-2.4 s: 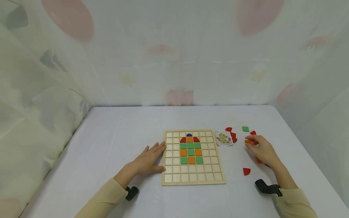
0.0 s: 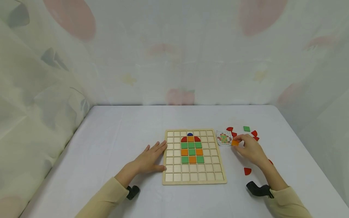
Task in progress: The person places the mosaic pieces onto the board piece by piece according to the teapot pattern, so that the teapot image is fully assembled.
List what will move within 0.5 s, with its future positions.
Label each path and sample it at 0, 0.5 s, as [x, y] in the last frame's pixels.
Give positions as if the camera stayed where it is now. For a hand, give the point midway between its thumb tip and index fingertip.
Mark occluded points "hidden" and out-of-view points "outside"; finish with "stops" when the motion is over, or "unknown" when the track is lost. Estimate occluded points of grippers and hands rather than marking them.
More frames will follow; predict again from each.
orange square tile: [235, 143] [216, 148]
right hand: [231, 145] [211, 150]

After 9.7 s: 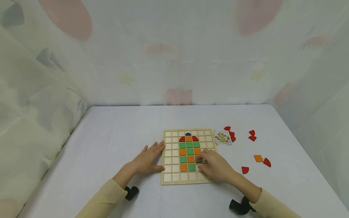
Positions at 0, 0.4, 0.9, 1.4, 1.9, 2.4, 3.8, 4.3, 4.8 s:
orange square tile: [258, 159] [258, 159] hidden hidden [258, 158] [258, 158] [224, 157] [209, 162] [201, 166]
right hand: [193, 165] [208, 161] [233, 154] [251, 155] [255, 160] [255, 160] [220, 160] [205, 165] [197, 169]

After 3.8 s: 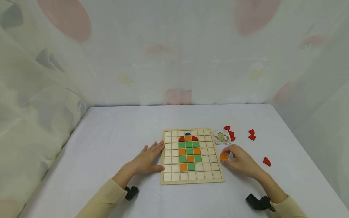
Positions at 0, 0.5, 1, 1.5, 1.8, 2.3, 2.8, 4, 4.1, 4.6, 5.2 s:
orange square tile: [224, 157] [209, 162] [201, 166] stops
right hand: [219, 159] [204, 164] [196, 169] [194, 168] [194, 169] [195, 167] [210, 154] [230, 140] [230, 140] [230, 140] [234, 139]

